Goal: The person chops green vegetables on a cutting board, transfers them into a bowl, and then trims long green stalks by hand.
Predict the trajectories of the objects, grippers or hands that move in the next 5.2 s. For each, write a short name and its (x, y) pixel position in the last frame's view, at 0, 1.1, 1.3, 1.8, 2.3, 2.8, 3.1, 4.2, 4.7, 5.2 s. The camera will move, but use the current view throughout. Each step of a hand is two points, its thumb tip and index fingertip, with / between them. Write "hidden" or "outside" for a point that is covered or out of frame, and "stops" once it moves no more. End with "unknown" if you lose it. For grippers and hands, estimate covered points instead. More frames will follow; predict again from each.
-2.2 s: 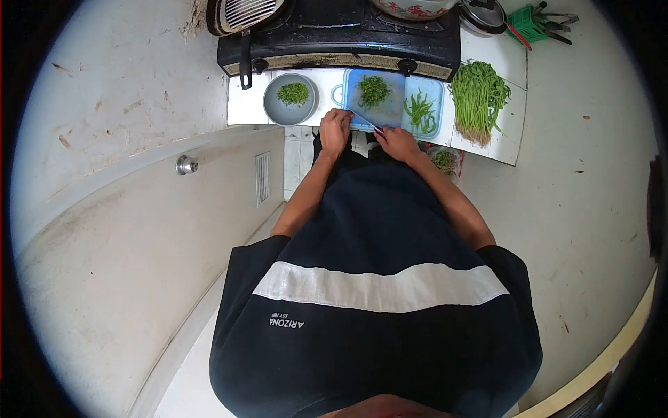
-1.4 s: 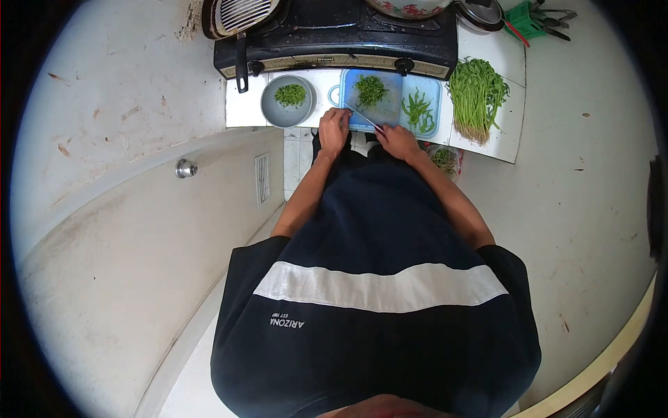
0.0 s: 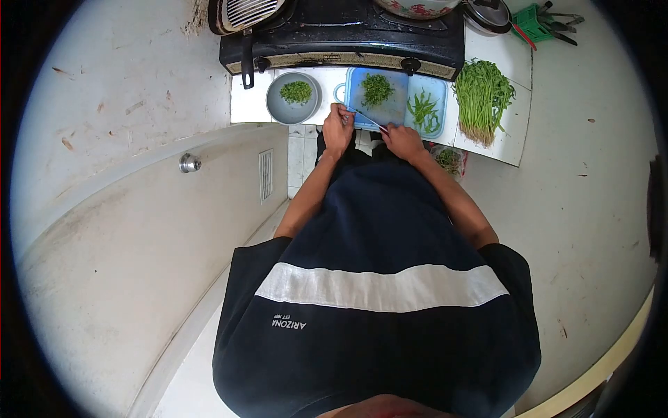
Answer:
red-handled kitchen knife: (373, 121) (378, 123) (371, 125) (373, 123) (369, 127) (369, 127) (368, 121) (391, 131) (409, 160) (421, 174)
left hand: (352, 114)/(344, 109) (354, 120)/(350, 117) (353, 124)/(350, 119) (353, 134)/(351, 115) (355, 136)/(345, 115) (353, 136)/(347, 116) (347, 127)/(344, 114) (361, 107)/(372, 90) (407, 110)/(412, 110) (417, 109)/(423, 115)
right hand: (383, 134)/(391, 131) (387, 136)/(396, 133) (380, 138)/(389, 135) (382, 138)/(392, 136) (376, 139)/(386, 139) (381, 141)/(390, 137) (381, 136)/(389, 134) (387, 143)/(396, 150) (399, 170)/(400, 178) (413, 180)/(413, 184)

